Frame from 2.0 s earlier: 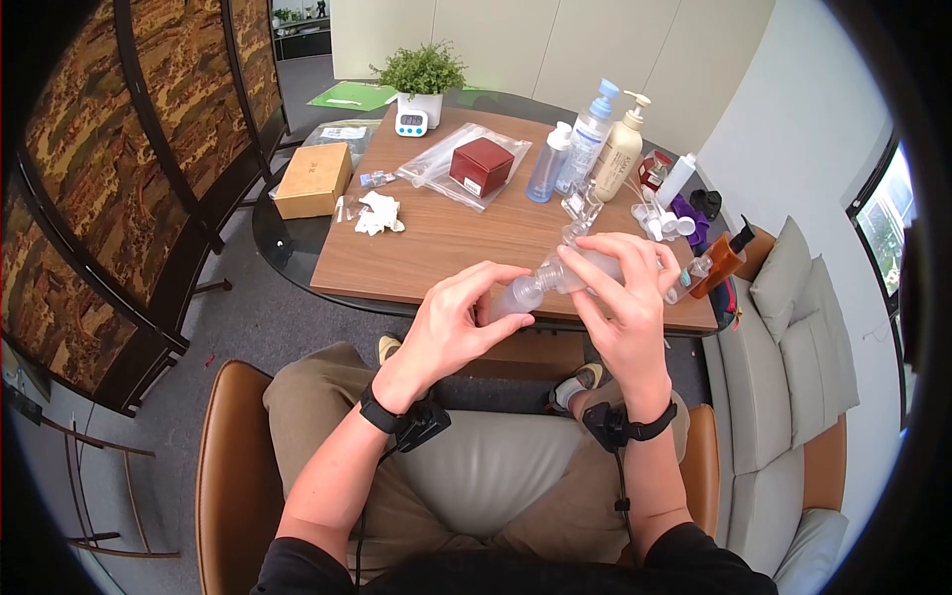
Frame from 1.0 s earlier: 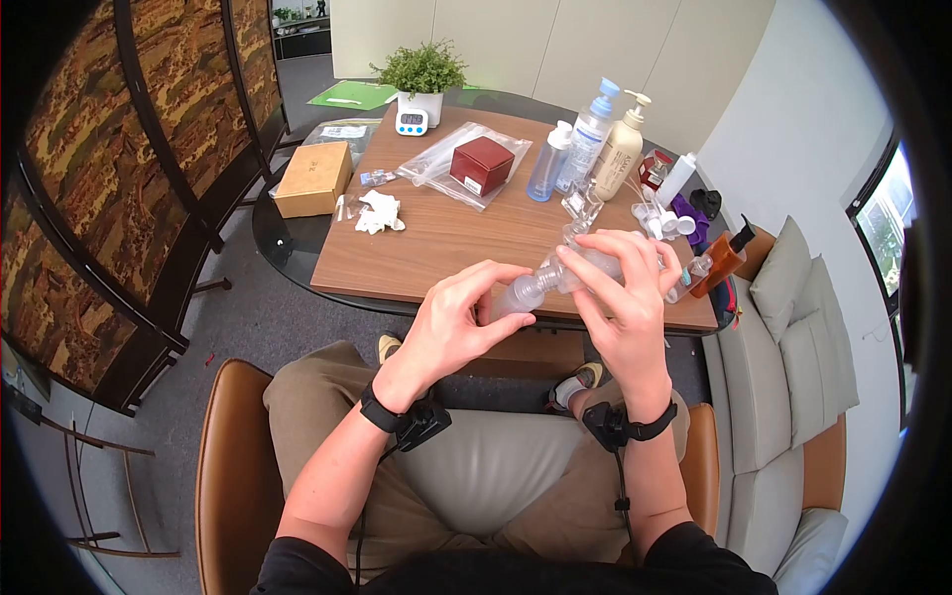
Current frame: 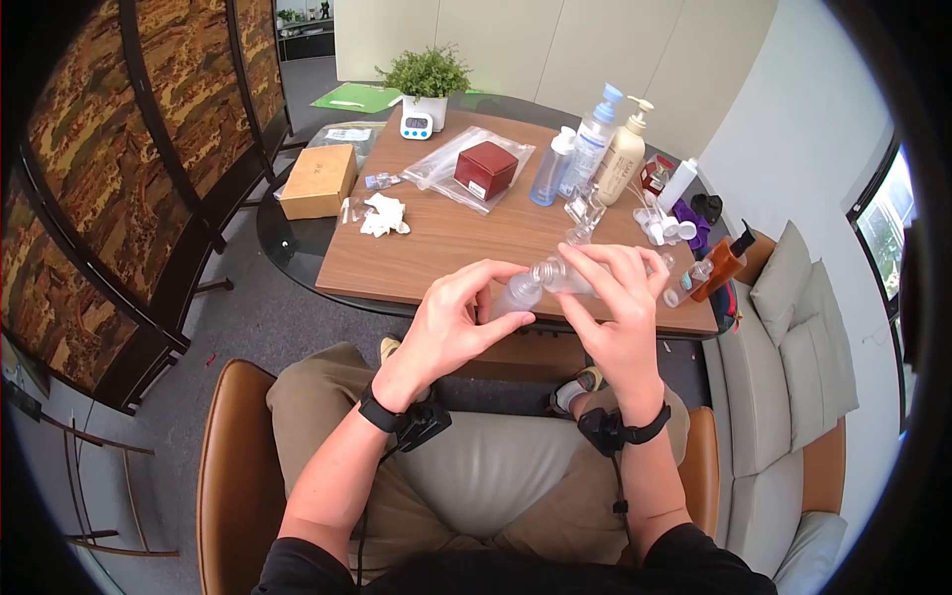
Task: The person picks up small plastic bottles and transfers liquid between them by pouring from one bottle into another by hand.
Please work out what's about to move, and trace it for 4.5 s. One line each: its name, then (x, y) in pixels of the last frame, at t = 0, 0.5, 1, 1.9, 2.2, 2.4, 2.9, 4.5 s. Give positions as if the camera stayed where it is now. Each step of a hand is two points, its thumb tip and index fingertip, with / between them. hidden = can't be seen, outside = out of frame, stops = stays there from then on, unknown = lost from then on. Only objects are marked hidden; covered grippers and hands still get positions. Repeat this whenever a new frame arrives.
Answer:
frosted translucent plastic bottle: (512, 297) (494, 273) (427, 233) (426, 250) (427, 251) (428, 249) (435, 235) (425, 223)
clear bottle of white lotion: (573, 275) (557, 279) (499, 262) (494, 254) (492, 253) (493, 254) (492, 265) (491, 270)
left hand: (527, 321)/(522, 275) (500, 298)/(497, 251) (440, 247)/(417, 216) (438, 258)/(419, 234) (440, 266)/(421, 241) (439, 263)/(421, 239) (439, 254)/(438, 210) (418, 243)/(443, 204)
right hand: (565, 293)/(564, 252) (544, 290)/(562, 250) (493, 264)/(506, 232) (484, 258)/(502, 228) (480, 263)/(501, 229) (480, 266)/(501, 233) (474, 276)/(492, 237) (474, 283)/(486, 242)

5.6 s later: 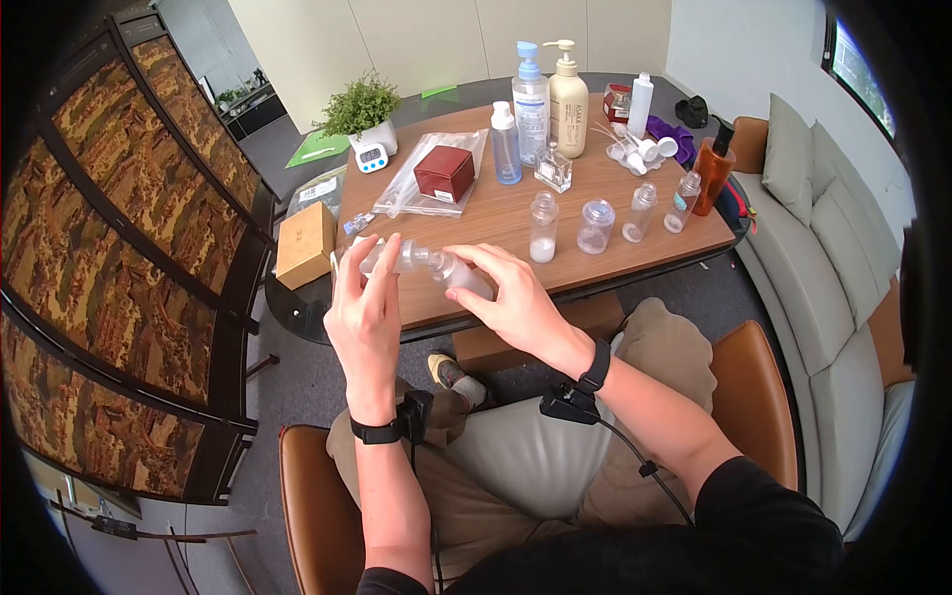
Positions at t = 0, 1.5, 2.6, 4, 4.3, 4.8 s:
frosted translucent plastic bottle: (387, 256) (381, 253) (386, 242) (391, 237) (390, 236) (405, 246)
left hand: (390, 275)/(395, 234) (382, 277)/(400, 236) (388, 272)/(409, 233) (388, 268)/(413, 233) (388, 266)/(411, 231) (410, 261)/(401, 226)

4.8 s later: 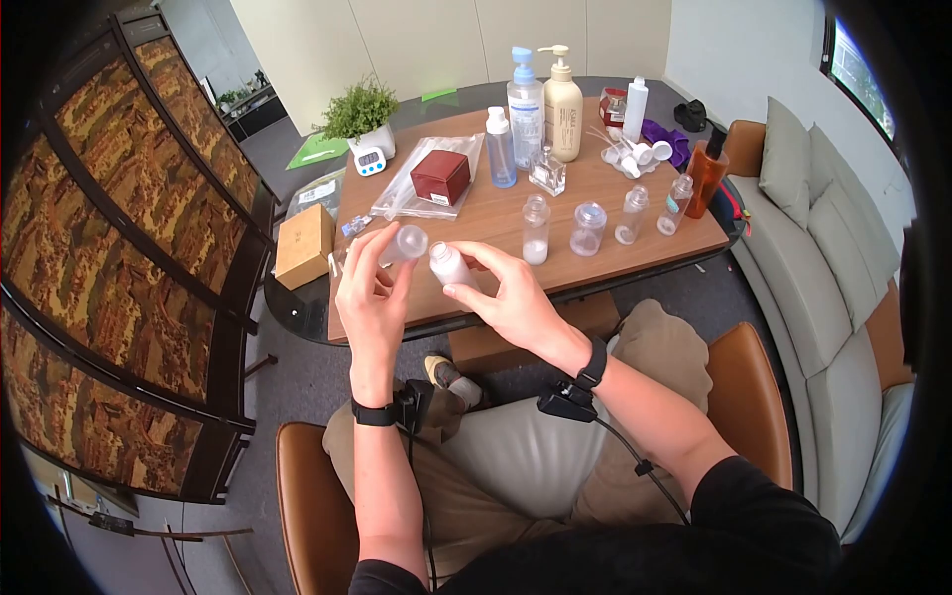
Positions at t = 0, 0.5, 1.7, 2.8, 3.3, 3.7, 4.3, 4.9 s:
clear bottle of white lotion: (451, 268) (523, 225) (588, 179) (540, 215) (531, 213) stops
clear bottle with a little white lotion: (535, 229) (535, 229) (535, 229) (482, 251) stops
left hand: (405, 261)/(396, 227) (424, 261)/(403, 249) (540, 243)/(502, 207) (501, 265)/(483, 235) (507, 265)/(489, 231) stops
right hand: (448, 291)/(448, 248) (524, 232)/(514, 189) (584, 188)/(586, 154) (540, 235)/(524, 196) (542, 233)/(517, 196) (542, 229)/(513, 197) unknown

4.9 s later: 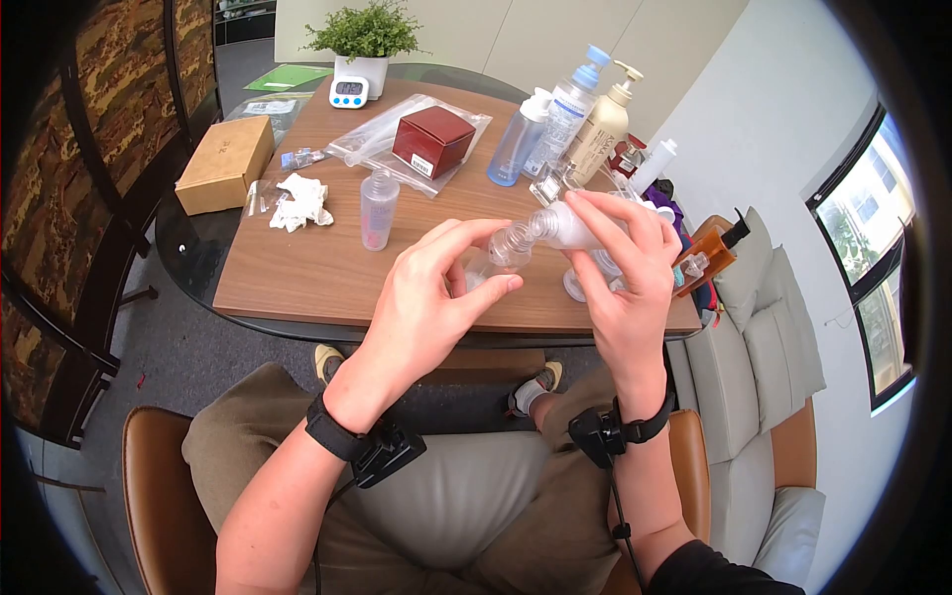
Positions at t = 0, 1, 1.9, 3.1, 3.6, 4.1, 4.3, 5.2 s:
clear bottle of white lotion: (574, 226) (577, 226) (578, 225) (578, 225) (581, 227) (591, 226) stops

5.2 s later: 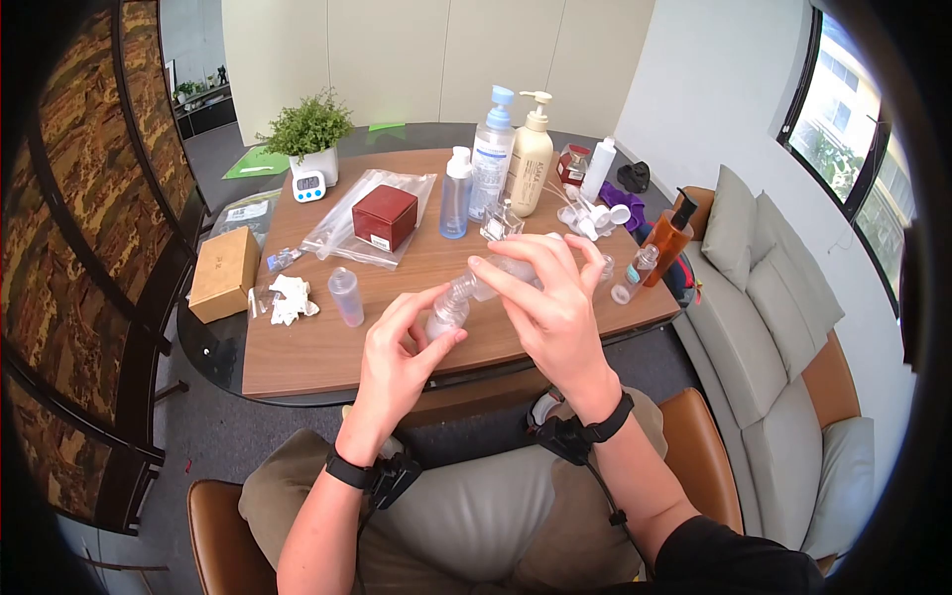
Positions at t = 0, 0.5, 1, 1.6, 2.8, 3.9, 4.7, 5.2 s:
clear bottle of white lotion: (506, 272) (506, 271) (509, 271) (511, 269) (510, 269) (503, 279) (495, 299) (480, 312)
clear bottle with a little white lotion: (446, 312) (447, 312) (448, 312) (448, 313) (448, 314) (436, 318) (430, 319) (388, 310)
left hand: (462, 338)/(446, 291) (461, 338)/(446, 291) (458, 340)/(446, 290) (458, 341)/(446, 289) (461, 341)/(446, 290) (454, 333)/(432, 290) (446, 332)/(426, 287) (370, 290)/(375, 266)
right hand: (510, 292)/(475, 262) (510, 292)/(475, 263) (511, 291)/(476, 264) (512, 292)/(475, 265) (515, 292)/(476, 265) (496, 286)/(508, 247) (489, 304)/(496, 272) (472, 323)/(483, 284)

